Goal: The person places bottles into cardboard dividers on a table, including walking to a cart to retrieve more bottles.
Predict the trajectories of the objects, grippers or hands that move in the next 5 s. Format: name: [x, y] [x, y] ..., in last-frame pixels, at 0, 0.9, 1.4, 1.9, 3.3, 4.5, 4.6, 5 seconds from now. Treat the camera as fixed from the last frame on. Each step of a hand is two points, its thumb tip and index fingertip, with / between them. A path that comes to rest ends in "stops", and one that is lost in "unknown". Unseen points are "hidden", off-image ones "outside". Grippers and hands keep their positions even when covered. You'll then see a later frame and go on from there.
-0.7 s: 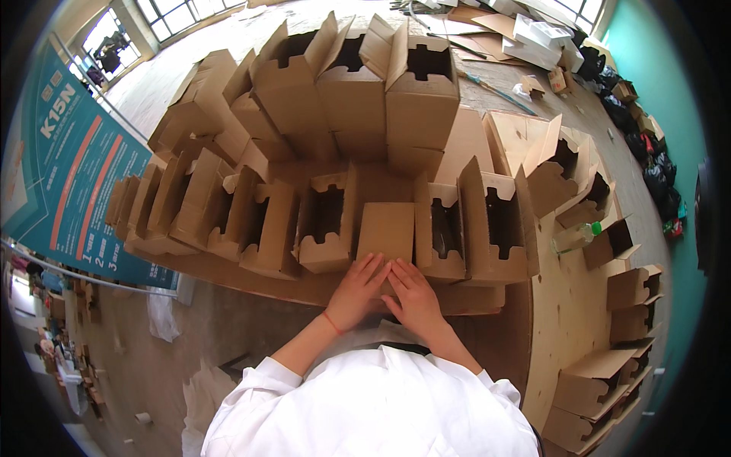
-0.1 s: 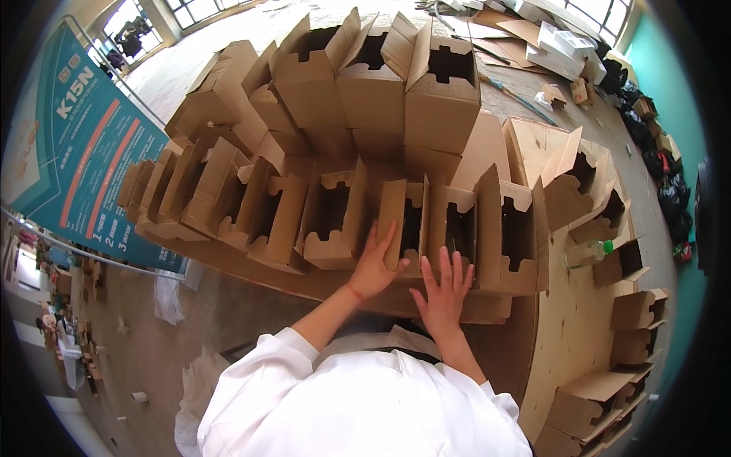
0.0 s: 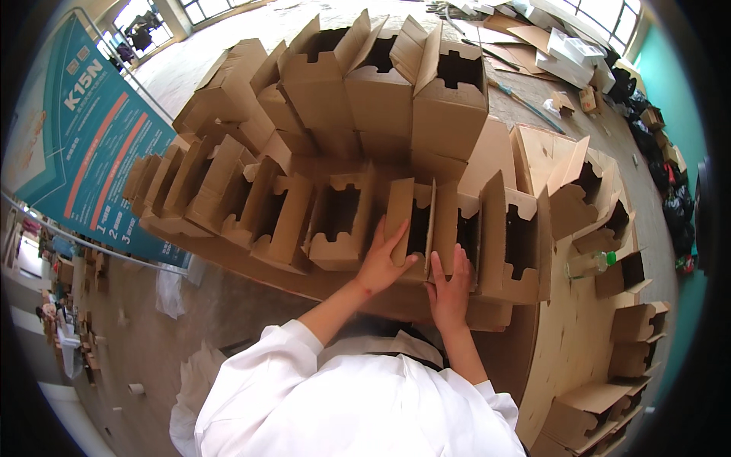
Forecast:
small brown cardboard box: [339, 219] [339, 219] [339, 219] [339, 219] [357, 203] [346, 225] stops
clear bottle with green cap: hidden hidden [276, 219] [293, 216] [305, 235] [356, 226] [354, 226] hidden
left hand: [416, 260]/[406, 219] [281, 242]/[277, 224] [273, 263]/[278, 255] [293, 254]/[298, 234] [281, 219]/[319, 206] [351, 259]/[367, 231] [347, 261]/[360, 238] [337, 263]/[343, 255]
right hand: [428, 285]/[431, 255] [369, 289]/[363, 269] [283, 261]/[283, 245] [297, 269]/[297, 252] [338, 265]/[341, 245] [341, 285]/[339, 274] [339, 285]/[338, 275] [342, 282]/[342, 264]

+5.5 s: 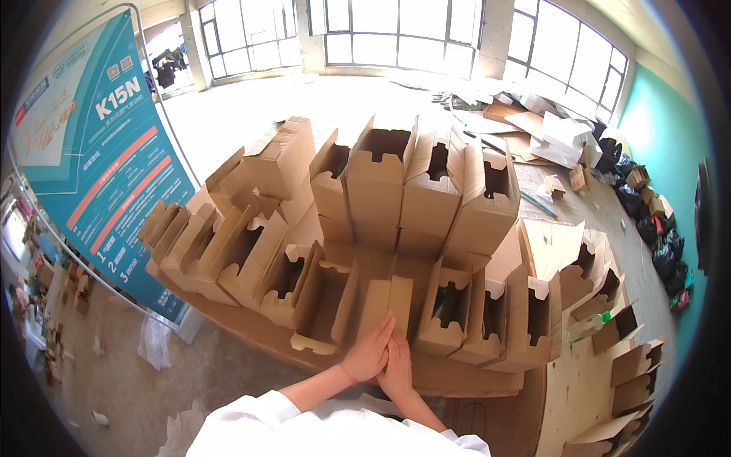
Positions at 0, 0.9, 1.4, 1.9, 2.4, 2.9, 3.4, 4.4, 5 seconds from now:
small brown cardboard box: [386, 311] [385, 309] [402, 307] [409, 310] stops
wide open cardboard box: [327, 305] [327, 305] [327, 305] [327, 305] [327, 305] [327, 305] [327, 305] [342, 298] [334, 307]
small brown cardboard box: [287, 284] [287, 284] [287, 284] [294, 285] [301, 280] [306, 283] [287, 313] [286, 294] [286, 294]
clear bottle with green cap: [284, 283] [284, 283] [284, 283] [284, 283] [299, 281] [286, 281] [268, 282] [355, 310] [336, 316]
left hand: [387, 346]/[390, 317] [369, 338]/[359, 318] [372, 345]/[368, 327] [297, 316]/[296, 315] [309, 312]/[306, 309] [316, 302]/[313, 296] [263, 266]/[283, 275] [356, 337]/[342, 304] [320, 346]/[310, 304]
right hand: [377, 356]/[385, 334] [372, 360]/[384, 336] [383, 352]/[390, 327] [328, 343]/[329, 321] [296, 338]/[296, 321] [297, 332]/[297, 328] [299, 335]/[298, 327] [360, 342]/[367, 317] [338, 346]/[350, 320]

